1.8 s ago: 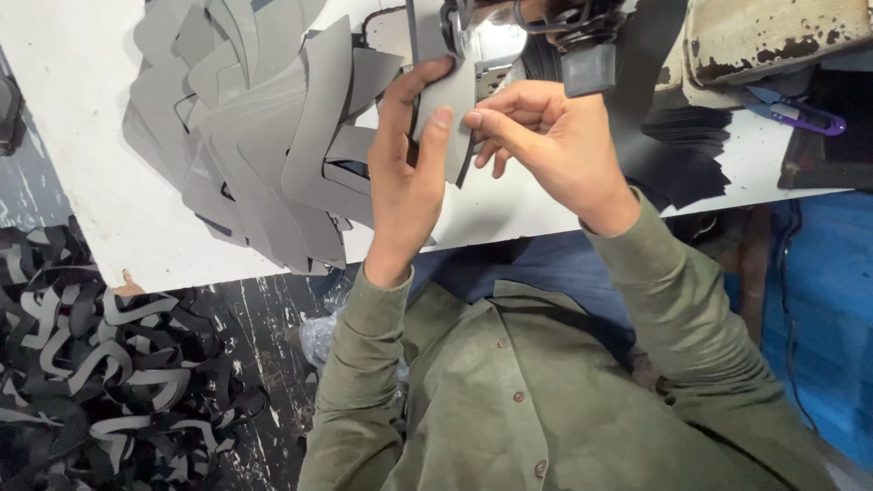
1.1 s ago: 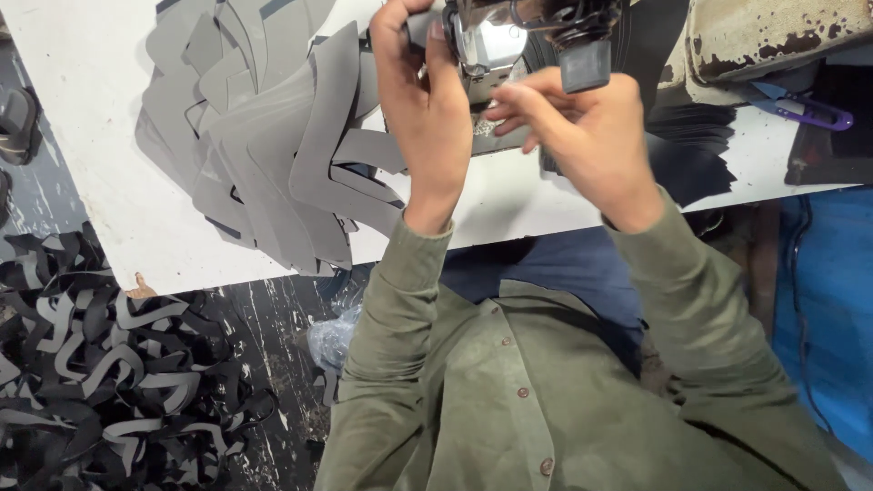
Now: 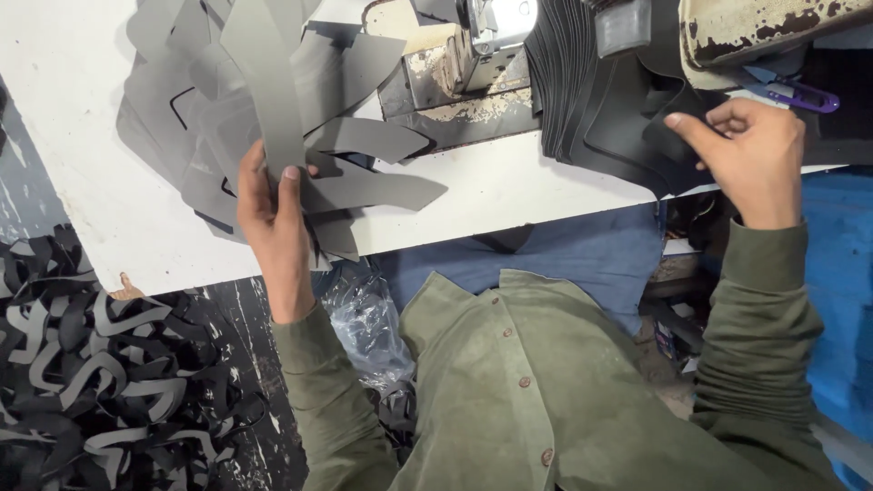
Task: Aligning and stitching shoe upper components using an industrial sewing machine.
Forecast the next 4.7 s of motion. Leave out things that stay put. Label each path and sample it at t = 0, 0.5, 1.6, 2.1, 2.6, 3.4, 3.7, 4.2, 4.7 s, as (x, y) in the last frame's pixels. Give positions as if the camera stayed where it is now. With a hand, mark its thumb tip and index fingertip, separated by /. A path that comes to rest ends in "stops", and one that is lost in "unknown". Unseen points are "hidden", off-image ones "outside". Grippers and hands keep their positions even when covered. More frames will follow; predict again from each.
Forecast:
gray curved shoe piece: (284, 147) (423, 149) (434, 190) (453, 164) (445, 103) (456, 80) (451, 86) (438, 75) (409, 21)
black curved shoe piece: (641, 130) (444, 208) (406, 85) (414, 68) (424, 136) hidden hidden (461, 128) hidden
left hand: (290, 168)/(271, 140) (410, 196)/(411, 191) (443, 69)/(440, 55) (456, 57)/(442, 30) (466, 128)/(437, 84) (431, 50)/(420, 22) (431, 68)/(418, 36) (440, 102)/(427, 62) (430, 13)/(428, 17)
right hand: (680, 123)/(701, 133) (447, 199)/(445, 189) (452, 222)/(448, 217) (481, 169)/(474, 159) (487, 87)/(498, 80) (477, 108)/(474, 105) (472, 115)/(463, 115) (474, 91)/(466, 96) (489, 68)/(476, 65)

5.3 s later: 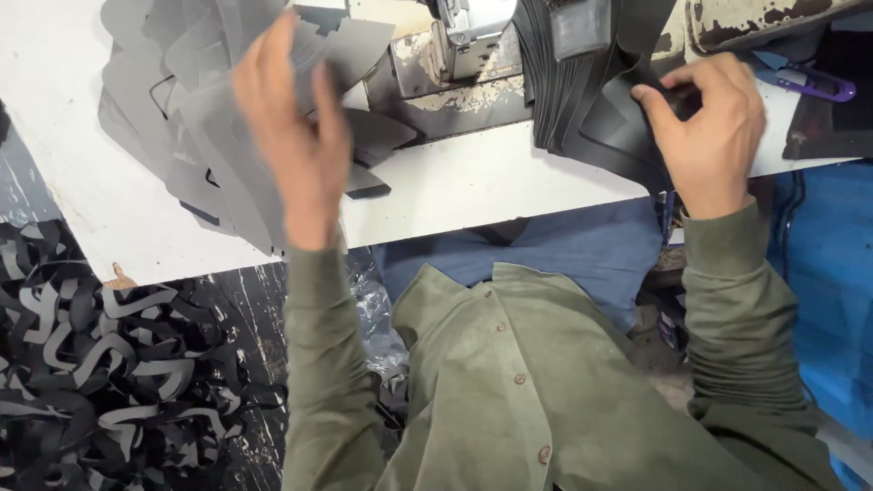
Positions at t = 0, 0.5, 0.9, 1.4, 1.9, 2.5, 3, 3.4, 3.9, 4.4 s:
gray curved shoe piece: (258, 128) (268, 125) (408, 140) (434, 221) (411, 207) (435, 183) (437, 125) (463, 72) (445, 95) (426, 81)
black curved shoe piece: (621, 116) (568, 118) (433, 201) (413, 272) (386, 95) (412, 221) (416, 161) (399, 103) (427, 120) (450, 135)
left hand: (322, 71)/(288, 24) (265, 144)/(245, 142) (399, 177)/(404, 162) (428, 128)/(422, 72) (425, 89)/(421, 58) (441, 68)/(418, 39) (457, 135)/(426, 85) (439, 78)/(411, 46) (425, 72)/(406, 33) (428, 97)/(412, 59)
right hand: (647, 103)/(672, 96) (591, 127)/(590, 113) (432, 185)/(432, 176) (461, 251)/(459, 246) (431, 232)/(432, 227) (465, 188)/(458, 182) (473, 117)/(480, 105) (530, 59)/(523, 48) (464, 114)/(460, 111) (464, 96)/(456, 100)

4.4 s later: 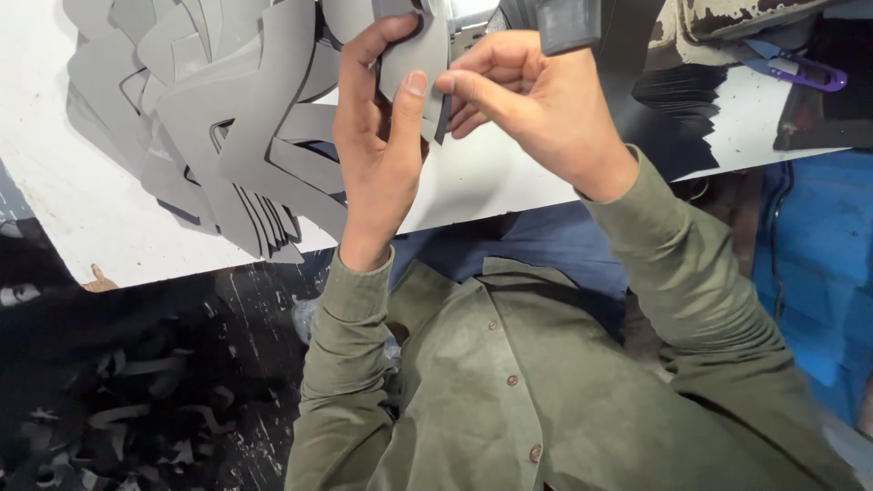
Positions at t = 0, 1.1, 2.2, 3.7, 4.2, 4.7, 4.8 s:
gray curved shoe piece: (245, 143) (245, 143) (245, 143) (245, 143) (209, 172) (211, 189) (215, 190)
black curved shoe piece: hidden hidden hidden (566, 133) (581, 156) (475, 184) (456, 190)
stack of black shoe pieces: (655, 120) (591, 101) (615, 105) (548, 142) (508, 155) stops
left hand: (418, 80)/(401, 38) outside (310, 192)/(289, 165) (300, 190)/(273, 164) (234, 189)/(166, 172) (229, 198)/(204, 203) (220, 202)/(207, 199)
right hand: (456, 78)/(448, 84) (611, 159)/(631, 79) (633, 132)/(640, 44) (572, 165)/(596, 140) (598, 166)/(617, 161) (492, 194)/(490, 186) (476, 200)/(480, 192)

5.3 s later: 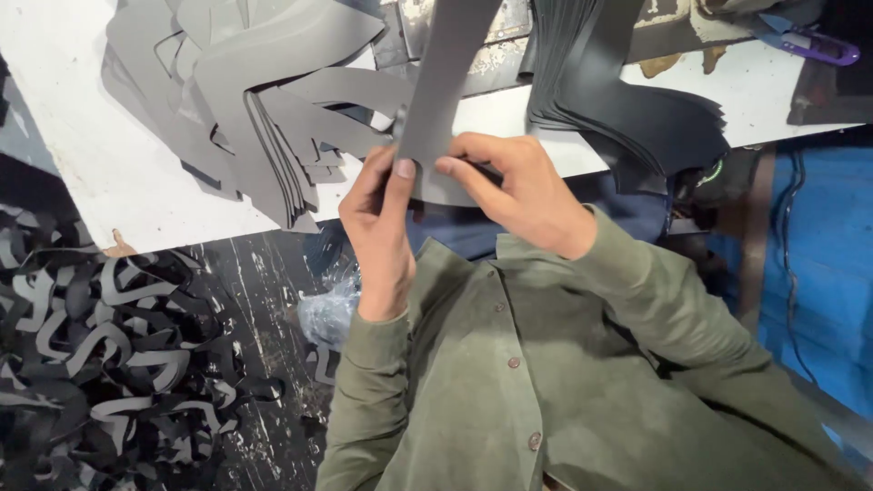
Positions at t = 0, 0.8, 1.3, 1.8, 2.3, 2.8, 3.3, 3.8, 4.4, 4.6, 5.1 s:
gray curved shoe piece: (427, 139) (450, 197) (452, 203) (471, 198) (448, 150) (433, 163) (445, 175) (427, 167) (441, 139) (443, 127) (450, 61)
black curved shoe piece: (436, 210) (455, 261) (462, 274) (468, 274) (419, 201) (400, 217) (418, 225) hidden hidden hidden (428, 104)
left hand: (404, 162)/(411, 143) (432, 136)/(460, 134) (416, 121)/(453, 115) (437, 84)/(472, 50) (454, 38)/outside (430, 63)/(408, 7) (444, 55)/(468, 16) (444, 21)/outside (449, 9)/outside outside (466, 82)/(441, 42)
right hand: (446, 167)/(444, 161) (486, 221)/(476, 218) (490, 228)/(483, 228) (497, 233)/(490, 229) (458, 184)/(454, 183) (451, 200)/(453, 197) (468, 206)/(460, 202) (448, 197)/(442, 192) (469, 152)/(462, 145) (474, 135)/(468, 130) (495, 47)/(506, 42)

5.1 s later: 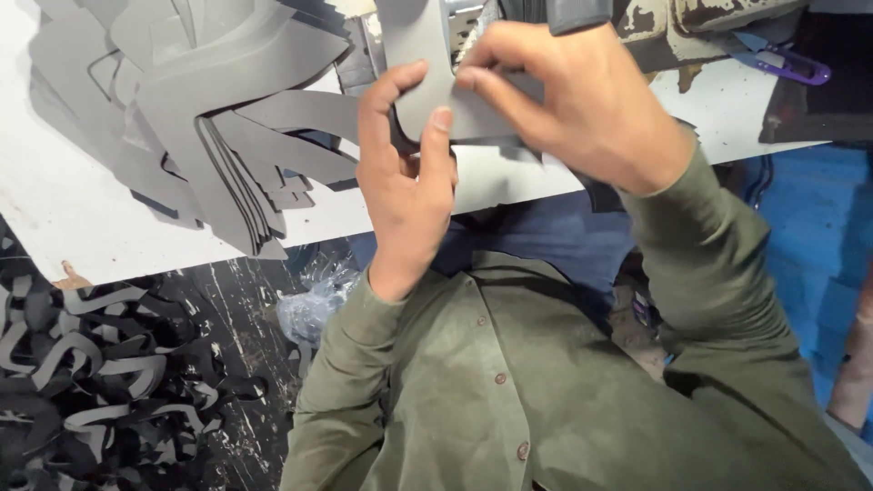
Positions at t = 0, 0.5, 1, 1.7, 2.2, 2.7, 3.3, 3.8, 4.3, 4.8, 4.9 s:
gray curved shoe piece: (426, 95) (458, 32) (433, 73) (432, 27) hidden hidden hidden hidden hidden hidden hidden
gray curved shoe piece: hidden hidden (183, 102) (183, 102) (183, 102) (256, 124) (223, 165) (302, 215) (408, 251) (391, 230) (389, 224)
black curved shoe piece: (404, 139) (382, 48) (413, 55) (452, 63) hidden hidden hidden hidden hidden hidden hidden
black curved shoe piece: hidden hidden hidden hidden hidden (599, 111) (522, 153) (369, 200) (395, 278) (370, 256) (366, 252)
left hand: (443, 116)/(416, 73) (415, 31)/outside (405, 22)/outside (417, 22)/outside outside (275, 147)/(219, 134) (213, 156)/(188, 156) (292, 203)/(301, 193) (361, 135)/(394, 99) (392, 78)/(402, 35) (389, 61)/(393, 21)
right hand: (473, 84)/(484, 76) (515, 40)/(521, 18) (457, 85)/(447, 82) (460, 36)/(452, 41) (549, 59)/(549, 38) (623, 98)/(636, 92) (550, 148)/(541, 141) (415, 202)/(413, 192) (457, 257)/(448, 251) (424, 235)/(422, 232) (423, 230)/(419, 230)

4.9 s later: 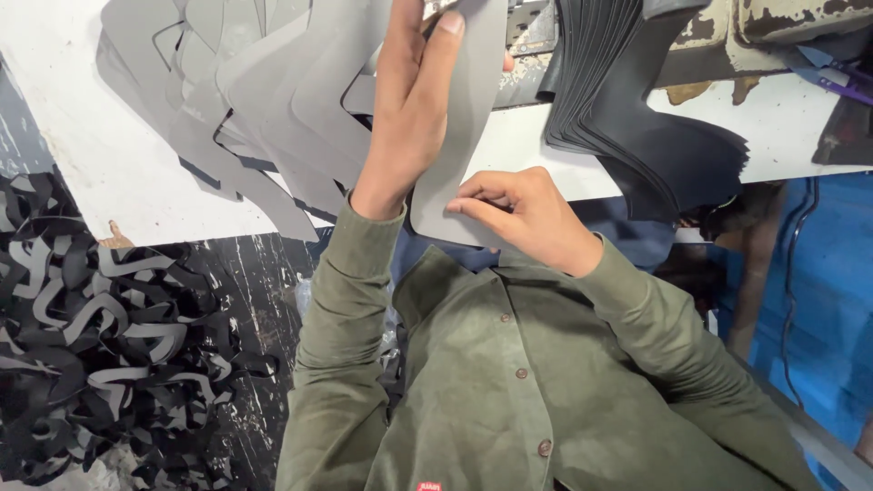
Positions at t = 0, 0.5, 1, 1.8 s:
gray curved shoe piece: (442, 184) (461, 153) (490, 80) (501, 49)
black curved shoe piece: (411, 215) (425, 192) (456, 142) hidden
left hand: (451, 22)/outside (485, 17)/outside (497, 95)/(470, 46) outside
right hand: (460, 206)/(456, 207) (481, 171)/(475, 168) (525, 87)/(521, 84) (504, 74)/(500, 76)

